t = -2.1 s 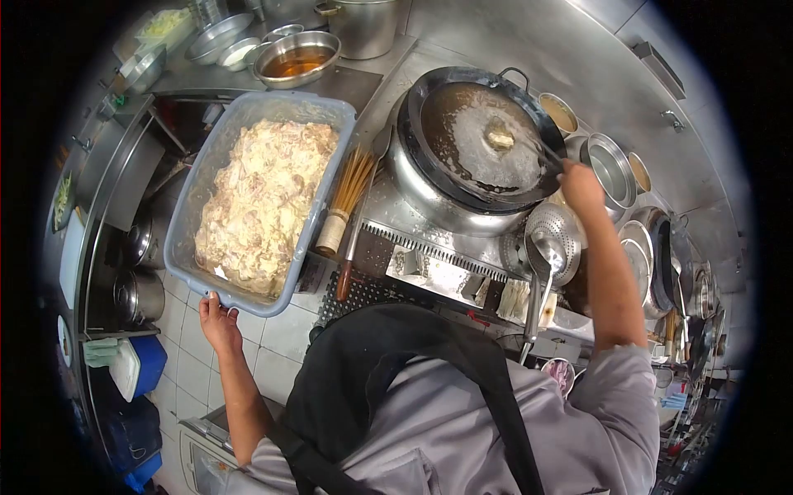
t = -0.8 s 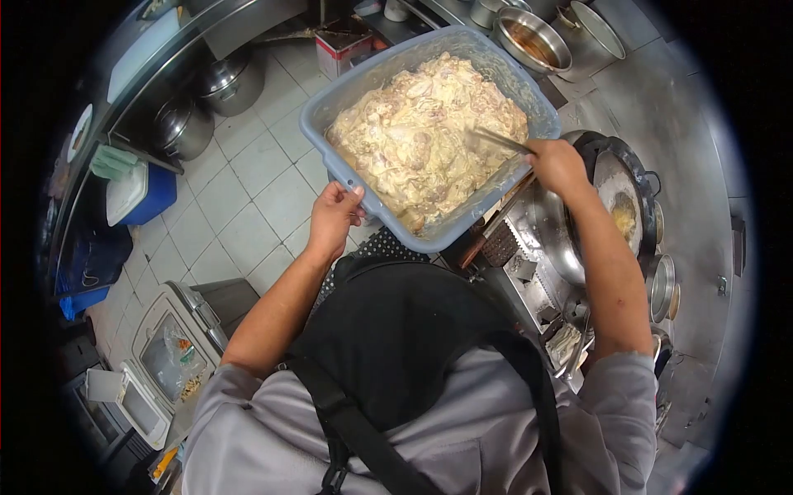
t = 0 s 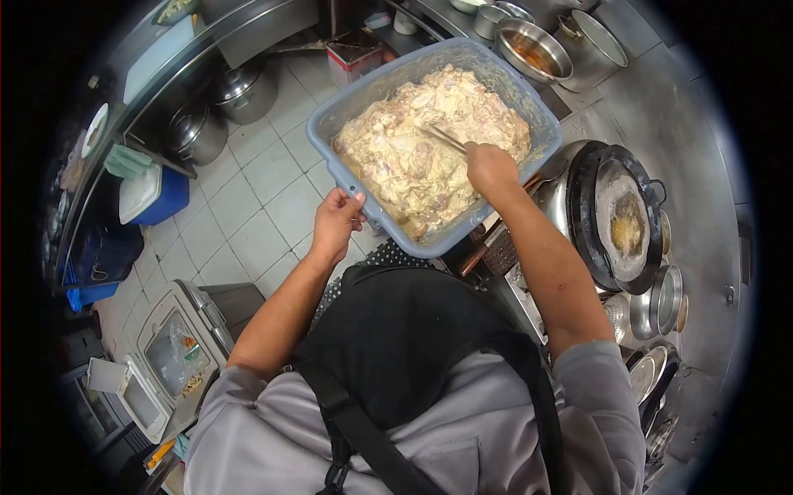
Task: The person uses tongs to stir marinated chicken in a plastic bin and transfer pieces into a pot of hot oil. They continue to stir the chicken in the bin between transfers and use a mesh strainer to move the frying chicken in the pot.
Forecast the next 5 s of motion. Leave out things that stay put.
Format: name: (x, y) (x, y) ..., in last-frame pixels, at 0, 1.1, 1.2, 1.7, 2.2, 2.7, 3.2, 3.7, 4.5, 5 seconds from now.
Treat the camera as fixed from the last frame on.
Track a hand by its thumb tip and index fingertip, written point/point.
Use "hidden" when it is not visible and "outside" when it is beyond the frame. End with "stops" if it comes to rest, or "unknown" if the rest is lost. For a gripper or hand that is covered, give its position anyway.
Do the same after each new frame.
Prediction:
metal tongs: (449, 140) (504, 133) (483, 138) (529, 137) (653, 232) (688, 178) (446, 155) (424, 145) (615, 156) (677, 219)
blue plastic bin of marinated chicken: (435, 144) (433, 146) (433, 146) (439, 145) (458, 146) (449, 146) (429, 146) (423, 145) (450, 145) (456, 144)
battered chicken piece: hidden hidden hidden (500, 107) (638, 218) hidden hidden hidden hidden hidden
battered chicken piece: hidden hidden hidden hidden hidden hidden hidden (391, 142) (572, 117) (663, 202)
right hand: (474, 159)/(475, 158) (525, 155)/(523, 151) (513, 158)/(508, 158) (556, 171)/(553, 165) (664, 253)/(663, 247) (699, 218)/(700, 208) (480, 170)/(482, 164) (458, 150)/(458, 151) (634, 192)/(635, 180) (684, 238)/(683, 235)

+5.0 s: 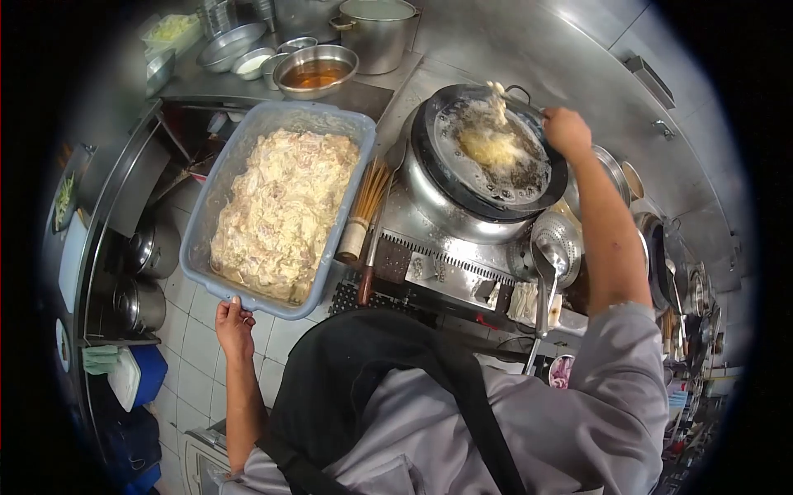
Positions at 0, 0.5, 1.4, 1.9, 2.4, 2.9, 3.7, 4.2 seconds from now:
metal tongs: (525, 108) (515, 89) (238, 231) (236, 221) (355, 77) (503, 123) (259, 244) (258, 248)
blue plastic bin of marinated chicken: (280, 207) (282, 206) (242, 233) (247, 229) (269, 214) (281, 207) (254, 229) (243, 235)
battered chicken piece: hidden hidden hidden (212, 237) (288, 92) (469, 129) hidden hidden
right hand: (546, 119)/(545, 117) (534, 102)/(537, 99) (256, 228)/(261, 221) (262, 219)/(263, 213) (403, 92)/(404, 78) (525, 136)/(526, 130) (283, 234)/(287, 226) (280, 233)/(281, 231)

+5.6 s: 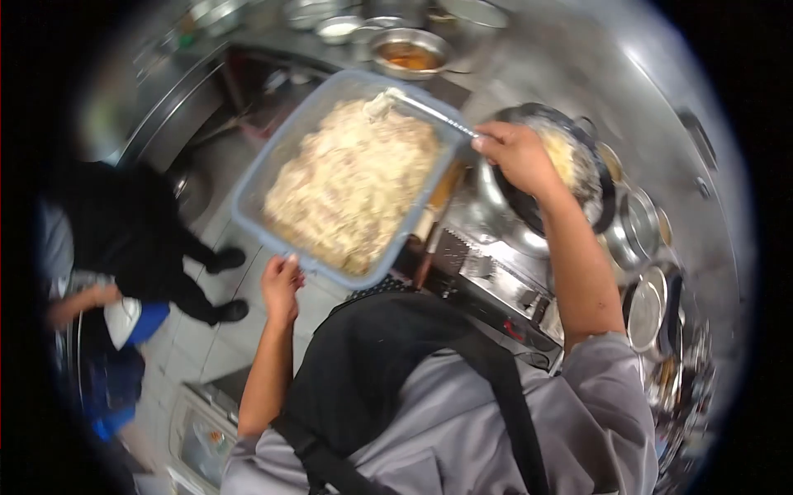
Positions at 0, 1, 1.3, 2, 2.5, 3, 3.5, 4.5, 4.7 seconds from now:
metal tongs: (436, 115) (564, 68) (350, 156) (347, 136) (519, 96) (621, 174) (614, 143) (285, 191) (281, 174)
blue plastic bin of marinated chicken: (351, 177) (351, 181) (335, 188) (321, 186) (352, 175) (361, 173) (363, 174) (315, 189) (315, 189)
battered chicken piece: hidden hidden hidden (320, 139) (475, 85) (603, 167) hidden hidden hidden
battered chicken piece: hidden hidden hidden hidden hidden hidden hidden (260, 200) (250, 184)
right hand: (480, 144)/(479, 135) (586, 110)/(588, 102) (384, 157)/(385, 147) (374, 140)/(378, 138) (562, 125)/(559, 120) (631, 190)/(631, 191) (625, 161)/(628, 159) (308, 193)/(316, 190) (311, 186)/(314, 183)

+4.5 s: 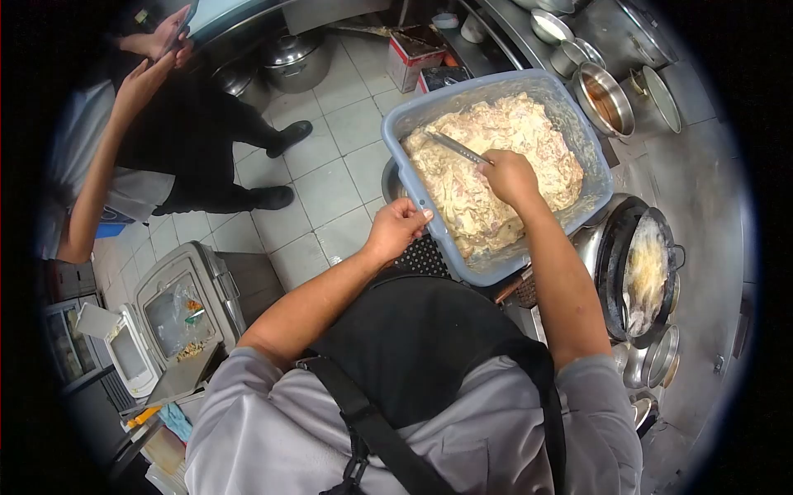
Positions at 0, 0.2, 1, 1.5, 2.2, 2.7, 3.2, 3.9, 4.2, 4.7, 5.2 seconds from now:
metal tongs: (458, 147) (477, 134) (551, 198) (670, 286) (685, 277) (521, 228) (497, 209) (666, 258) (710, 330) (670, 333) (675, 335)
blue plastic bin of marinated chicken: (496, 172) (495, 172) (509, 177) (525, 181) (525, 186) (512, 186) (506, 182) (516, 180) (524, 181) (526, 181) (523, 187)
battered chicken piece: (426, 136) (438, 119) (508, 163) (664, 249) hidden hidden hidden hidden hidden hidden hidden
battered chicken piece: hidden hidden hidden hidden hidden hidden hidden (639, 222) (702, 291) (664, 319) hidden
right hand: (482, 167)/(487, 168) (501, 169)/(503, 168) (570, 234)/(573, 221) (664, 317)/(673, 309) (678, 290)/(684, 284) (549, 251)/(552, 244) (526, 229)/(523, 227) (681, 297)/(684, 283) (710, 362)/(715, 352) (671, 352)/(673, 350) (677, 351)/(680, 350)

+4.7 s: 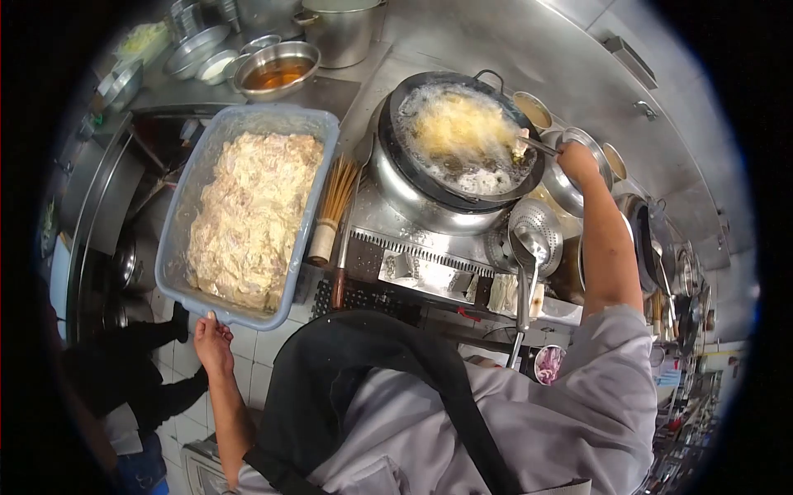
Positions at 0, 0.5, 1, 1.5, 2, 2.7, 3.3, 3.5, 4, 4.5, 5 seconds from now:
metal tongs: (540, 146) (548, 142) (296, 152) (303, 147) (318, 111) (535, 171) (550, 162) (492, 119) (289, 151) (256, 195) (270, 186)
blue plastic bin of marinated chicken: (249, 213) (238, 227) (229, 231) (219, 236) (230, 227) (247, 214) (246, 217) (235, 225) (223, 231) stops
battered chicken piece: hidden hidden hidden (277, 153) (269, 124) (511, 164) hidden hidden hidden hidden hidden
right hand: (562, 159)/(563, 155) (566, 151)/(571, 146) (322, 151)/(331, 145) (323, 145)/(328, 139) (359, 123)/(362, 118) (555, 185)/(558, 182) (574, 169)/(580, 167) (520, 139)/(524, 126) (307, 150)/(315, 144) (283, 180)/(286, 178) (295, 184)/(303, 176)

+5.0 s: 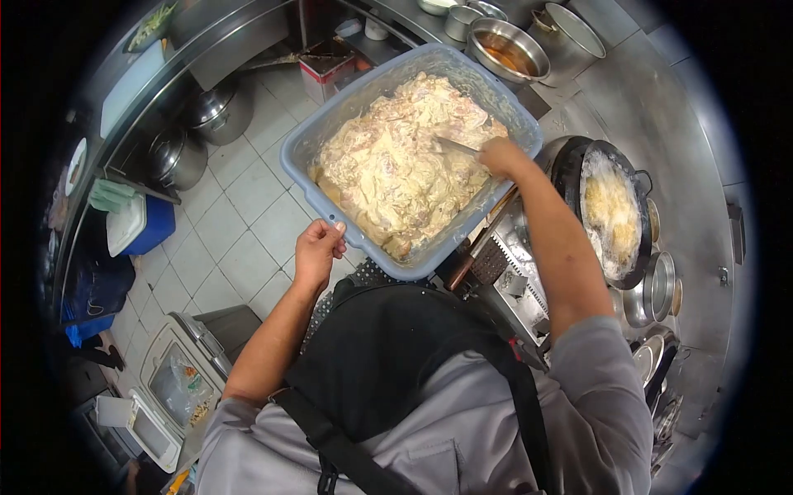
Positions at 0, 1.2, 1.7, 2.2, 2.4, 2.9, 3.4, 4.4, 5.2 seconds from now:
metal tongs: (460, 147) (667, 272) (471, 167) (459, 149) (506, 145) (648, 256) (656, 234) (430, 134) (679, 225)
blue plastic bin of marinated chicken: (410, 160) (431, 164) (412, 167) (406, 165) (405, 164) (428, 164) (421, 163) (397, 162) (429, 160)
battered chicken piece: hidden hidden hidden (429, 144) (466, 126) (627, 233) hidden hidden hidden
battered chicken piece: hidden hidden hidden hidden hidden hidden hidden (391, 131) (656, 186)
right hand: (487, 164)/(494, 161) (668, 297)/(670, 294) (504, 181)/(505, 177) (490, 160)/(492, 159) (535, 167)/(536, 161) (661, 284)/(663, 277) (661, 268)/(668, 255) (461, 152)/(464, 144) (696, 260)/(696, 251)

